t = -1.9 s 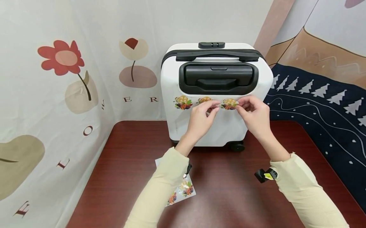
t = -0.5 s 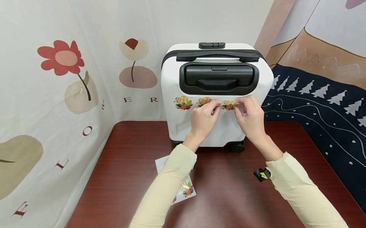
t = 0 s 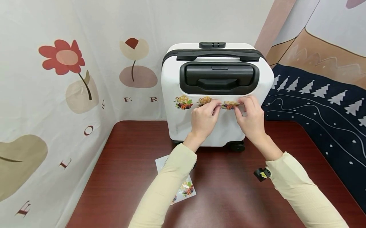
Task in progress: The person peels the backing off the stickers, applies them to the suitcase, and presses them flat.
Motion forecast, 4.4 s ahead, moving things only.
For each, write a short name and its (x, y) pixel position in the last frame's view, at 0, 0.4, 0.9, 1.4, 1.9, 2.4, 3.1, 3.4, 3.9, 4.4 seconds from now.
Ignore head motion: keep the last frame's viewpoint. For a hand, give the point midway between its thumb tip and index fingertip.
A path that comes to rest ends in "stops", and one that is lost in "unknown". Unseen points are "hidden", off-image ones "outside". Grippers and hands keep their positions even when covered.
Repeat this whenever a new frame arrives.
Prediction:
right hand: (232, 103) (235, 101) (237, 98) (225, 102) (224, 112) (224, 106) (223, 112) (224, 106) (227, 106) (228, 112)

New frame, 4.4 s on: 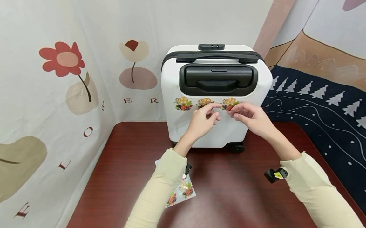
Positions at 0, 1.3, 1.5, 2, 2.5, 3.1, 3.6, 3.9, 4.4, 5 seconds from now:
left hand: (216, 110) (216, 111) (217, 112) (217, 116) (207, 124) (194, 137) (183, 149) (177, 154) (168, 162) (154, 169)
right hand: (227, 113) (233, 104) (234, 107) (235, 112) (233, 116) (225, 132) (216, 149) (210, 158) (202, 168) (193, 176)

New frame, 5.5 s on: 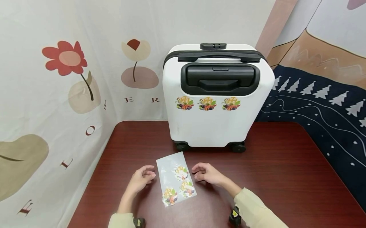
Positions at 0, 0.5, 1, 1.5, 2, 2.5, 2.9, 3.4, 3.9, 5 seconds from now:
left hand: (150, 172) (152, 175) (153, 176) (154, 176) (154, 176) (154, 178) (154, 178) (154, 179) (154, 179) (155, 173)
right hand: (188, 175) (186, 172) (185, 171) (185, 171) (185, 171) (185, 171) (185, 171) (185, 171) (185, 171) (186, 167)

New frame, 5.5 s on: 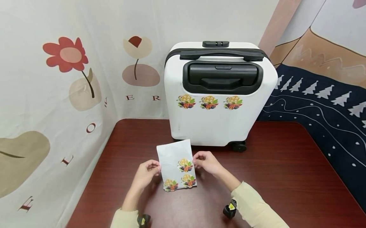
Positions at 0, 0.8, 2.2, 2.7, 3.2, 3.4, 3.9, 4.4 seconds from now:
glossy white sticker backing sheet: (177, 166) (176, 167) (178, 167) (177, 168) (176, 169) (176, 170) (172, 172) (170, 177)
left hand: (155, 167) (155, 169) (156, 169) (156, 170) (155, 171) (155, 171) (151, 174) (148, 179)

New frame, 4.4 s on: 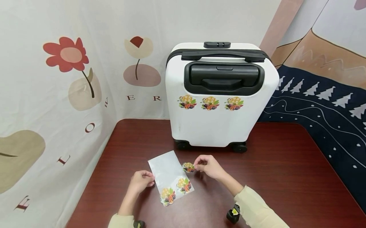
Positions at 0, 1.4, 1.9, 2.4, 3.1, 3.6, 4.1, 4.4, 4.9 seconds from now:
fruit and nut sticker: (188, 167) (186, 166) (186, 164) (186, 152) (185, 134) (185, 125) (185, 119) (185, 118) (185, 116)
left hand: (148, 179) (175, 166) (174, 164) (174, 152) (172, 133) (172, 124) (173, 118) stops
right hand: (190, 167) (188, 165) (187, 162) (187, 150) (187, 133) (186, 124) (186, 120) stops

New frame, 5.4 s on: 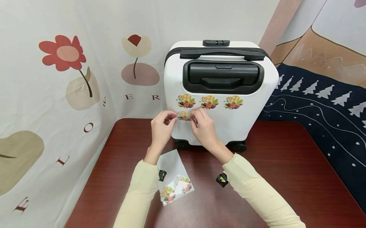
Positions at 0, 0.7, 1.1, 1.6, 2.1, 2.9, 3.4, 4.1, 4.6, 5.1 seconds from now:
right hand: (186, 116) (187, 116) (187, 114) (188, 114) (180, 116) (179, 125) (179, 117) (183, 121) (186, 120) (187, 123)

